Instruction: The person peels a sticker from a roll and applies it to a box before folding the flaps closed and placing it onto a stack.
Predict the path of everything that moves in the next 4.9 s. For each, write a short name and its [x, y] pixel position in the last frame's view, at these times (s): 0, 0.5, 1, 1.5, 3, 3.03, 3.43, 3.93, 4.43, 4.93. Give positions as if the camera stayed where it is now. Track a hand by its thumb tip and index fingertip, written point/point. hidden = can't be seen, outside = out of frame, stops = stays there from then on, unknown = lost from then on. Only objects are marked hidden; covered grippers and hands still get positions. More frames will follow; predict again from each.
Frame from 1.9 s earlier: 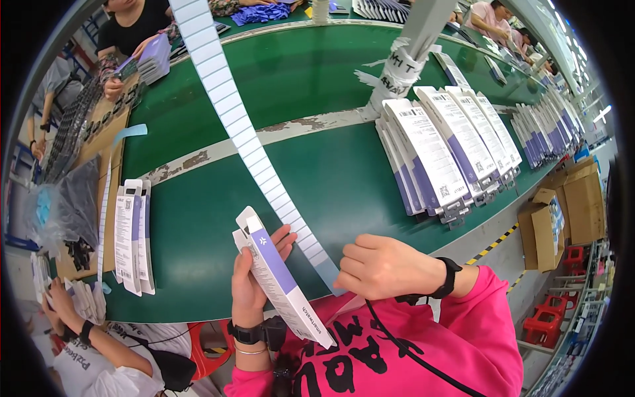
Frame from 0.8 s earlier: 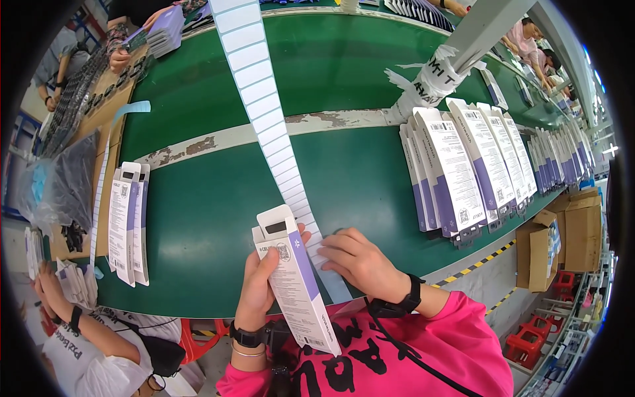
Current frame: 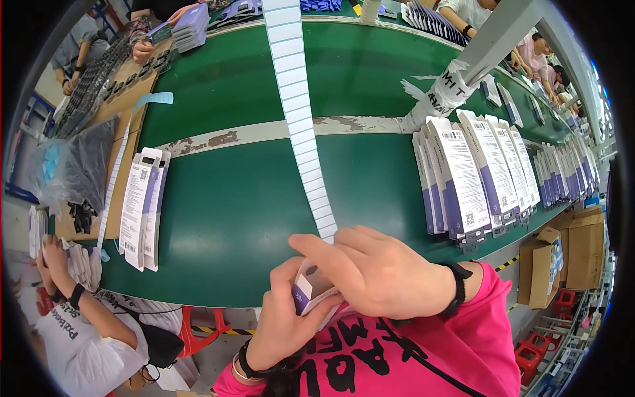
white and purple box: [314, 290] [307, 287] [325, 293] [332, 296] [342, 79] stops
white and purple box: hidden hidden hidden [122, 207] [257, 264] [279, 263] [311, 260] [322, 257] [329, 278] [331, 288]
small white sticker: hidden hidden hidden hidden hidden hidden [338, 251] [382, 259] hidden hidden
left hand: [335, 295]/[294, 255] [305, 288]/[272, 262] [306, 272]/[292, 257] [314, 275]/[311, 270] [237, 249]/[240, 222] [268, 239]/[283, 217] [298, 216]/[316, 216] [325, 254]/[297, 217] [340, 292]/[322, 241] [318, 275]/[312, 257]
right hand: [329, 280]/[307, 243] [323, 267]/[325, 244] [339, 269]/[357, 245] [336, 267]/[354, 241] [353, 262]/[344, 245] [353, 262]/[344, 245] [343, 258]/[332, 240] [389, 257]/[394, 252] [339, 252]/[354, 234] [343, 275]/[334, 255]

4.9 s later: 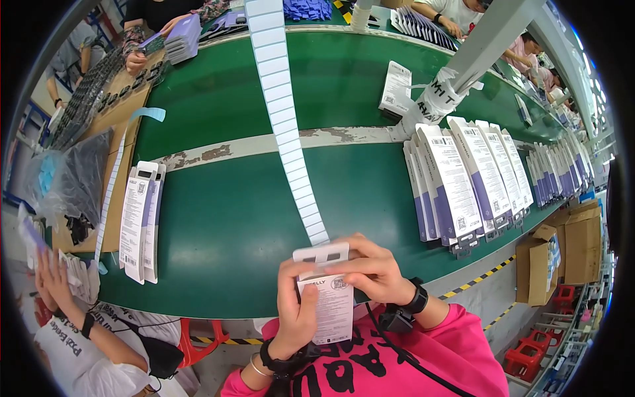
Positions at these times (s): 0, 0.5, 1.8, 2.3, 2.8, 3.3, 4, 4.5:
white and purple box: [328, 298] [338, 306] [253, 73] stops
white and purple box: hidden [131, 228] [131, 228] [133, 201] [286, 294] [319, 305] [332, 310] [336, 315]
small white sticker: hidden hidden [324, 254] [360, 284] [322, 304] hidden hidden hidden
left hand: [315, 285]/[309, 267] [321, 284]/[317, 275] [305, 251]/[311, 239] [143, 195]/[121, 172] [309, 307]/[263, 264] [330, 314]/[312, 269] [309, 296]/[303, 277] [317, 299]/[315, 291]
right hand: [339, 284]/[331, 265] [340, 279]/[343, 263] [336, 264]/[327, 249] [365, 282]/[367, 280] [334, 304]/[334, 281] [318, 274]/[339, 249] [345, 291]/[351, 279] [338, 289]/[354, 281]

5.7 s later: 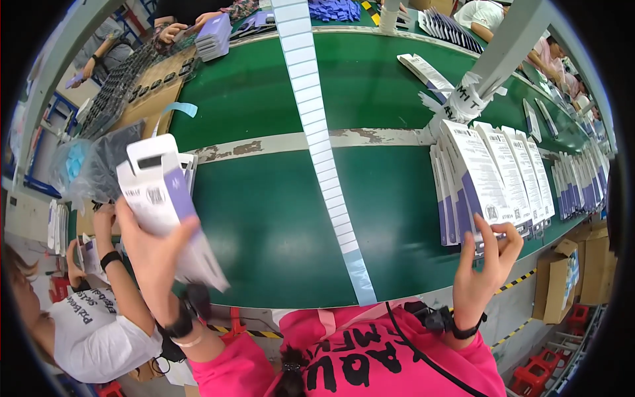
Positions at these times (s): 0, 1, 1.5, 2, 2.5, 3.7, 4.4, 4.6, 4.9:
white and purple box: [171, 213] [324, 255] [349, 272] [347, 290] [363, 302] [229, 71] stops
small white sticker: [349, 247] [383, 244] hidden hidden hidden hidden hidden hidden hidden
left hand: [188, 218]/[149, 188] [331, 248]/[325, 225] [352, 298]/[337, 251] [333, 283]/[330, 265] [340, 283]/[341, 275] [314, 245]/[330, 222] [333, 251]/[334, 241] [332, 252]/[332, 248] [333, 252]/[333, 250]
right hand: [480, 237]/[485, 223] [387, 250]/[392, 244] [355, 257]/[365, 235] [363, 282]/[355, 263] [362, 280]/[368, 269] [349, 250]/[339, 233] [349, 247]/[344, 240] [352, 248]/[351, 233] [353, 256]/[348, 238]

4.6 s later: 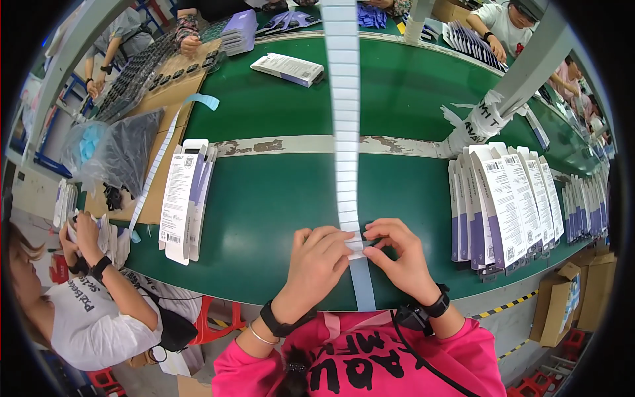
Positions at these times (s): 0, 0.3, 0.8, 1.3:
small white sticker: [357, 252] [360, 255] [359, 254] [387, 252]
left hand: [346, 256]/[346, 252] [348, 256]/[348, 254] [351, 255]/[347, 244] [331, 243]/[327, 222]
right hand: [366, 254]/[367, 239] [366, 261]/[363, 244] [371, 256]/[369, 247] [391, 253]/[396, 249]

